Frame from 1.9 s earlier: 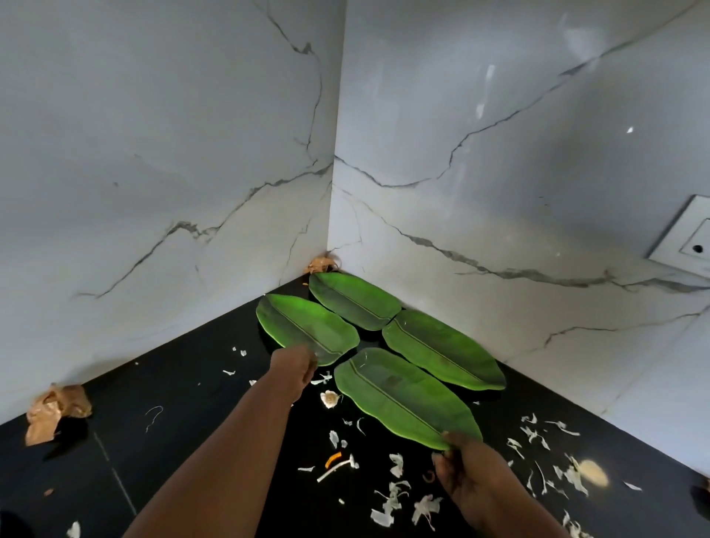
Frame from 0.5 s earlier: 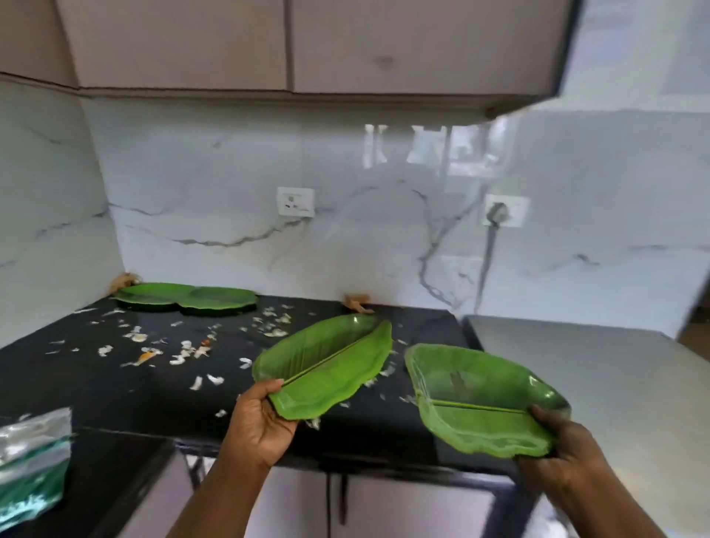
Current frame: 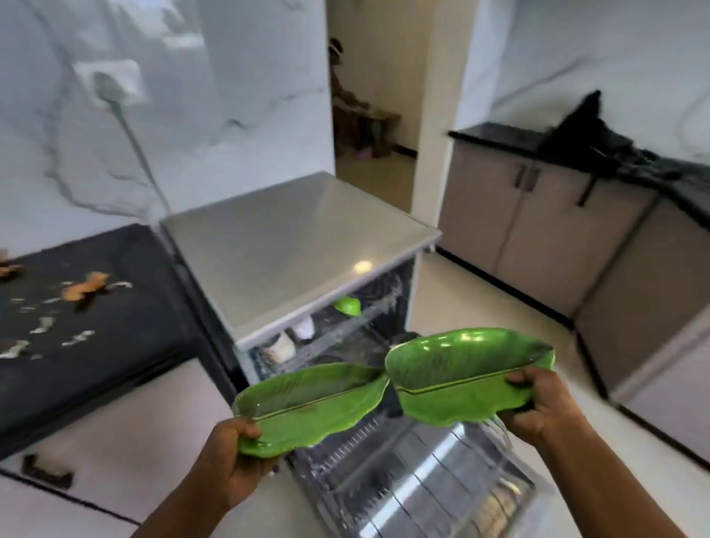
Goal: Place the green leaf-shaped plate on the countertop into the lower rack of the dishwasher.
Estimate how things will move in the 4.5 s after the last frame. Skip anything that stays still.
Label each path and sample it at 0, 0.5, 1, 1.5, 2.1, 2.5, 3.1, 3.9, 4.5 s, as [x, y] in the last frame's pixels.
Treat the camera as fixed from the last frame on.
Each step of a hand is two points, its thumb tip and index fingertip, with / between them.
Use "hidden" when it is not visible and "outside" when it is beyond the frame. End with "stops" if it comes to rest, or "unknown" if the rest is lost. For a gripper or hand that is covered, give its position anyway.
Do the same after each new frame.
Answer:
green leaf-shaped plate: [311, 406] [376, 469] [385, 481] [410, 516] [406, 514] [408, 513] [417, 488] hidden hidden
green leaf-shaped plate: [468, 375] [540, 444] [503, 445] [477, 431] [462, 446] [463, 447] [465, 437] hidden hidden
left hand: [260, 439]/[290, 406] [337, 490]/[345, 474] [349, 492]/[357, 486] [375, 535]/outside [380, 537]/outside [396, 527]/outside [398, 494]/[392, 505] outside outside
right hand: [506, 386]/[495, 362] [576, 459]/[580, 444] [533, 438]/[533, 440] [491, 433]/[490, 433] [479, 445]/[476, 446] [479, 441]/[484, 443] [469, 488]/[461, 459] outside outside

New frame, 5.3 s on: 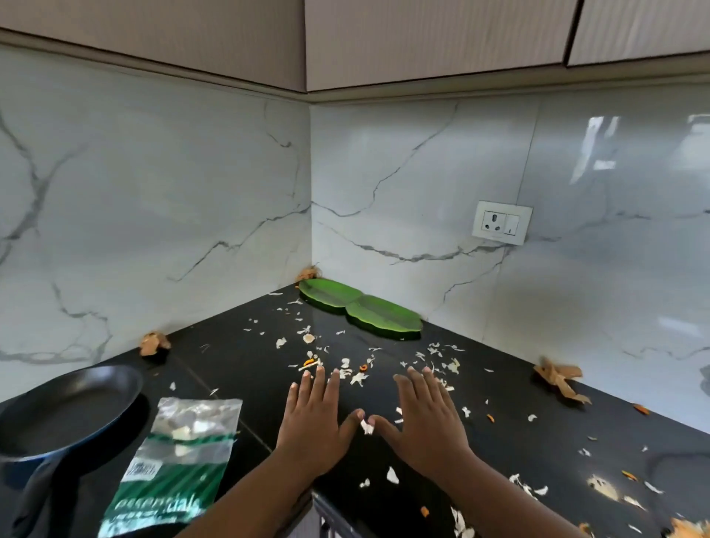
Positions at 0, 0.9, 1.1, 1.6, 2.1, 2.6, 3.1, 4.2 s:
green leaf-shaped plate: [330, 293] [330, 293] [330, 293] [334, 291] [336, 261] [470, 351] hidden hidden
green leaf-shaped plate: [384, 314] [384, 314] [384, 314] [395, 316] [463, 345] [659, 499] hidden hidden
left hand: [366, 408]/[334, 363] [328, 295]/[309, 288] [335, 293]/[328, 303] [330, 295]/[329, 294] [306, 275]/[312, 271] [428, 342]/[439, 338] unknown
right hand: [372, 412]/[398, 365] [383, 319]/[381, 336] [388, 314]/[385, 331] [398, 314]/[397, 318] [486, 320]/[467, 323] outside/[680, 491] unknown

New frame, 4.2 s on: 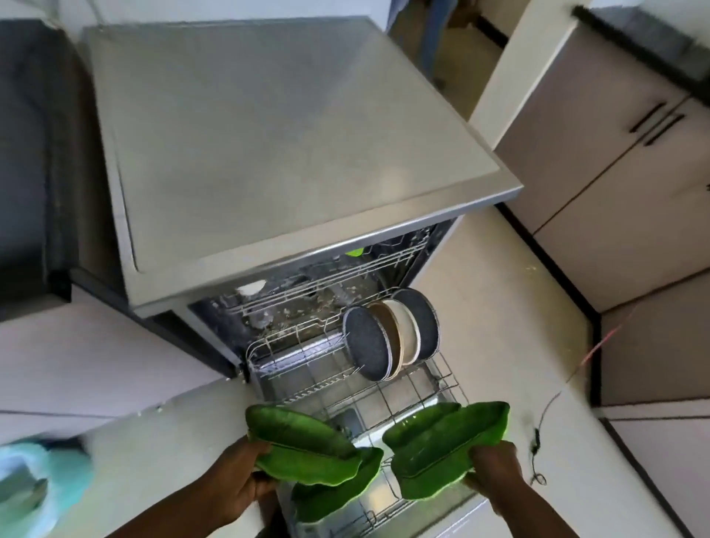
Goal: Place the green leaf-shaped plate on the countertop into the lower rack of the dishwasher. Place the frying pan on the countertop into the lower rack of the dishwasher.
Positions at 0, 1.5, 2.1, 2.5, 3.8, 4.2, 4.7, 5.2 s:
green leaf-shaped plate: [303, 446] hidden [335, 444] stops
green leaf-shaped plate: [449, 448] [404, 389] stops
right hand: [469, 460]/[474, 453] [417, 391]/[428, 381] [405, 444]/[415, 422] [322, 511]/[347, 468] unknown

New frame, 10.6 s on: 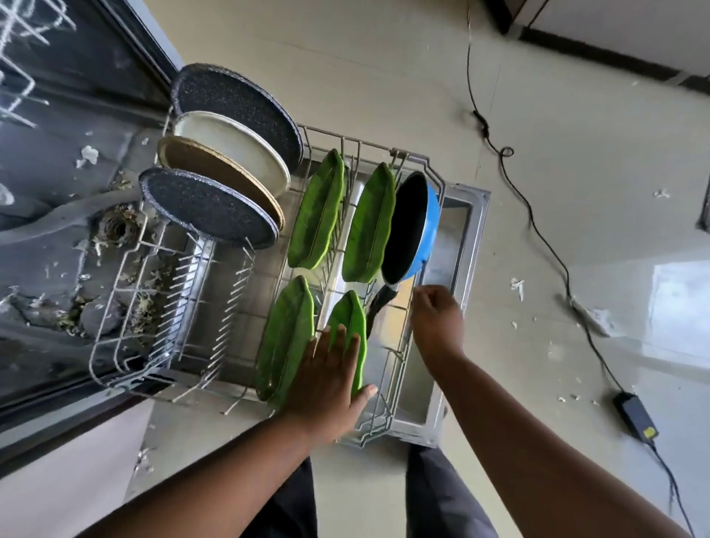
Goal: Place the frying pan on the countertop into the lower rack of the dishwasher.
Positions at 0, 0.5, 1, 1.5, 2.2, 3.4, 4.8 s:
stainless steel dishwasher door: [327, 288] [327, 288] [327, 288] [327, 288] [327, 288] [336, 290] outside
left hand: [376, 379]/[355, 326] [429, 414]/[441, 372] [380, 399]/[388, 364] [235, 355]/[219, 317] [154, 327]/[123, 294] [465, 434]/[461, 394] unknown
right hand: [419, 292]/[412, 301] [447, 261]/[431, 273] [397, 258]/[376, 275] [237, 224]/[225, 234] [153, 218]/[145, 226] [469, 310]/[445, 330] [155, 380]/[147, 279]

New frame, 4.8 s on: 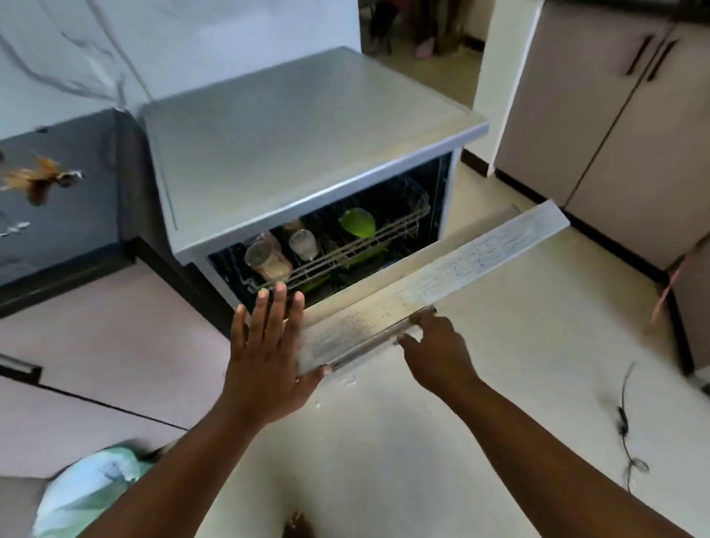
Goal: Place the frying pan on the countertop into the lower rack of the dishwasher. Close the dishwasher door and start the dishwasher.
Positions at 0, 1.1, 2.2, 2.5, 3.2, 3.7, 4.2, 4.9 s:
stainless steel dishwasher door: [416, 294] [354, 259] [361, 247] stops
left hand: [326, 369]/[294, 305] [265, 233]/[263, 176] [207, 156]/[183, 142] [197, 138]/[179, 122] outside outside [199, 159]/[177, 119] [222, 266]/[200, 194]
right hand: [404, 332]/[411, 315] [396, 180]/[390, 140] [212, 159]/[211, 150] [198, 137]/[196, 126] [108, 1]/outside outside [196, 154]/[207, 150] [311, 179]/[328, 179]

